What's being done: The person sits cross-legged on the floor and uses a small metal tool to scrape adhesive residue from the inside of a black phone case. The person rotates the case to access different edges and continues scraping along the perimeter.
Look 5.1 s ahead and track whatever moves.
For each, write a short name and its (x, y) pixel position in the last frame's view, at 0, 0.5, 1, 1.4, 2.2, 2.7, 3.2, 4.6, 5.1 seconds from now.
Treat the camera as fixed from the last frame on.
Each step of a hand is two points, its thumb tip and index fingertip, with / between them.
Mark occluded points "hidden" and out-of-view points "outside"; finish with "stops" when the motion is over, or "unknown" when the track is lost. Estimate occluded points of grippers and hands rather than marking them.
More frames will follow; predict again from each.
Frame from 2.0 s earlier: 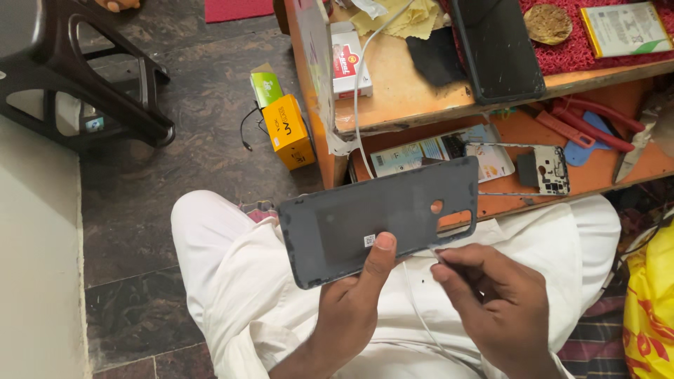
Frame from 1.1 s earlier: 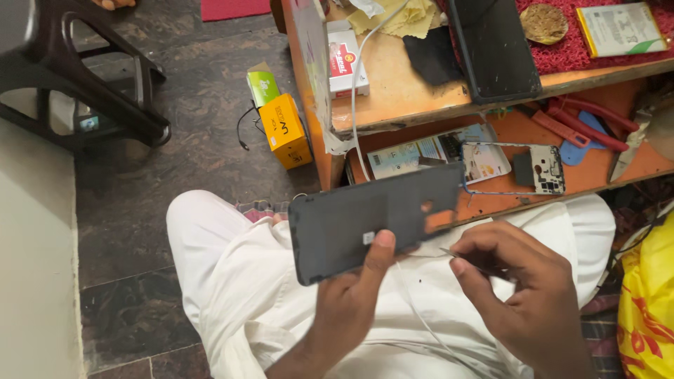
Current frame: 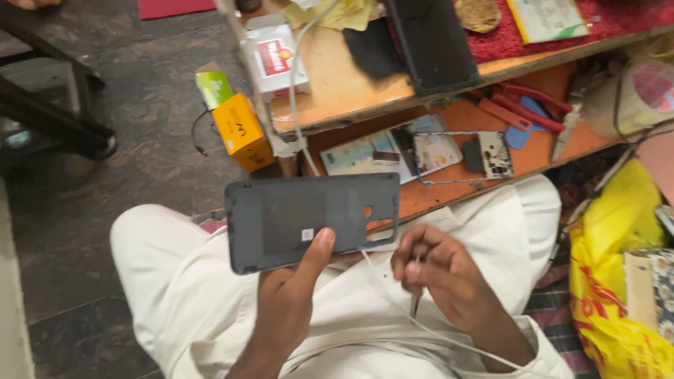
black phone back case: (313, 221) (307, 210) (316, 222) (327, 227) (324, 223) (319, 221) (330, 229) (335, 218) (335, 218)
small metal tweezers: (418, 282) (419, 297) (395, 248) (392, 256) (395, 259) (416, 263) (391, 255) (411, 256) (411, 257)
left hand: (325, 236)/(336, 234) (310, 224)/(334, 214) (317, 235)/(338, 221) (328, 240)/(352, 235) (324, 235)/(351, 233) (320, 235)/(348, 225) (336, 243)/(355, 234) (335, 235)/(362, 234) (334, 232)/(364, 226)
right hand: (417, 269)/(410, 257) (398, 307)/(394, 291) (388, 260)/(388, 243) (391, 264)/(387, 248) (385, 268)/(382, 252) (403, 275)/(405, 253) (392, 264)/(391, 247) (397, 265)/(402, 247) (402, 265)/(408, 243)

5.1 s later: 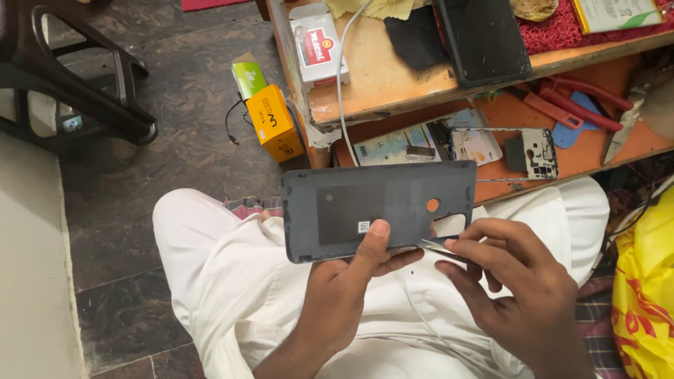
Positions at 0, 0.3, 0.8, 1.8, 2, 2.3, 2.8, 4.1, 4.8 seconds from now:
black phone back case: (378, 210) (378, 212) (378, 215) (373, 209) (379, 210) (392, 205) (405, 180) (416, 189) (417, 195)
small metal tweezers: (455, 255) (449, 252) (445, 250) (443, 242) (454, 258) (464, 246) (474, 226) (489, 232) (485, 238)
left hand: (378, 223)/(407, 220) (385, 231)/(411, 236) (386, 231)/(410, 234) (387, 234)/(412, 226) (388, 236)/(413, 249) (364, 242)/(394, 218) (348, 219)/(372, 206) (369, 233)/(372, 207) (367, 233)/(372, 206)
right hand: (445, 262)/(453, 240) (450, 259)/(456, 240) (445, 256)/(450, 239) (447, 252)/(447, 241) (435, 255)/(451, 235) (452, 242)/(454, 234) (467, 230)/(472, 215) (474, 231)/(481, 214) (475, 247)/(474, 230)

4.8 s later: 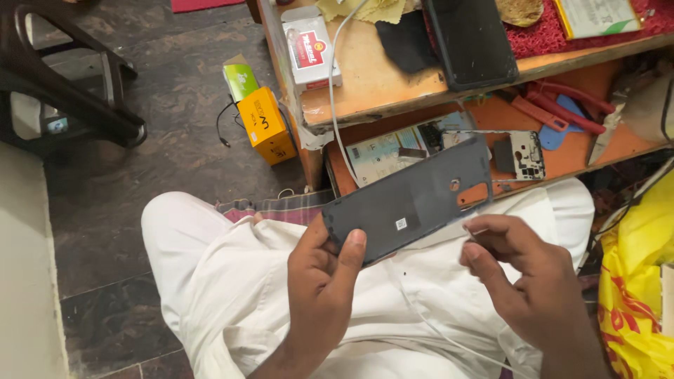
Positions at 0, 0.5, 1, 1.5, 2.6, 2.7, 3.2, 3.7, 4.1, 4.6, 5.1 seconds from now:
black phone back case: (409, 199) (390, 194) (388, 191) (390, 195) (382, 196) (380, 195) (381, 204) (362, 200) (362, 206) (369, 212) (365, 213)
small metal tweezers: (477, 240) hidden hidden hidden (444, 280) (441, 278) (475, 239) (450, 254) (425, 257) (414, 259) (410, 261)
left hand: (359, 238)/(365, 210) (341, 226)/(345, 199) (338, 218)/(348, 197) (342, 220)/(351, 196) (333, 217)/(343, 195) (332, 215)/(340, 196) (330, 211)/(338, 195) (333, 206)/(353, 197) (334, 214)/(366, 211) (345, 219)/(376, 220) (342, 225)/(374, 229)
right hand: (467, 250)/(466, 233) (461, 231)/(454, 233) (436, 236)/(435, 221) (454, 240)/(452, 237) (431, 251)/(429, 245) (429, 256)/(426, 253) (448, 245)/(451, 222) (422, 260)/(421, 224) (414, 266)/(411, 242) (408, 268)/(408, 253) (403, 268)/(400, 253)

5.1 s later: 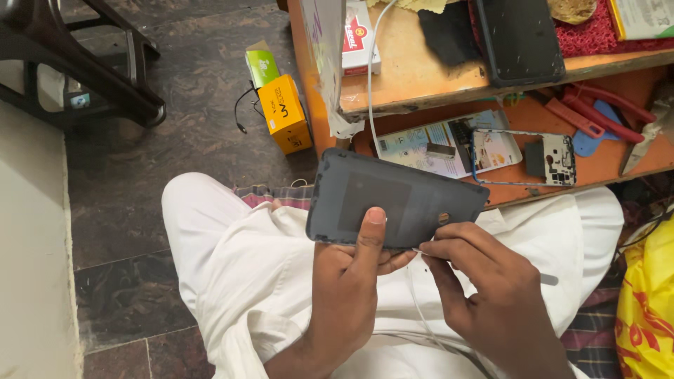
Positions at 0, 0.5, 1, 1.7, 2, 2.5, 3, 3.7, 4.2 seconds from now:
black phone back case: (396, 204) (402, 202) (405, 204) (414, 213) (414, 207) (411, 204) (417, 213) (412, 203) (413, 211)
small metal tweezers: (439, 256) (467, 259) (461, 258) (454, 268) (474, 268) (472, 261) (467, 273) (489, 272) (454, 269)
left hand: (372, 214)/(402, 221) (377, 206)/(411, 213) (387, 212)/(413, 214) (397, 213)/(424, 232) (396, 211)/(414, 207) (392, 213)/(412, 211) (400, 221)/(425, 235) (392, 214)/(416, 212) (388, 219)/(411, 216)
right hand: (430, 263)/(430, 247) (441, 264)/(443, 244) (448, 264)/(445, 250) (438, 269)/(437, 252) (448, 276)/(448, 248) (458, 268)/(457, 246) (445, 274)/(443, 256) (457, 270)/(465, 243) (447, 280)/(445, 252)

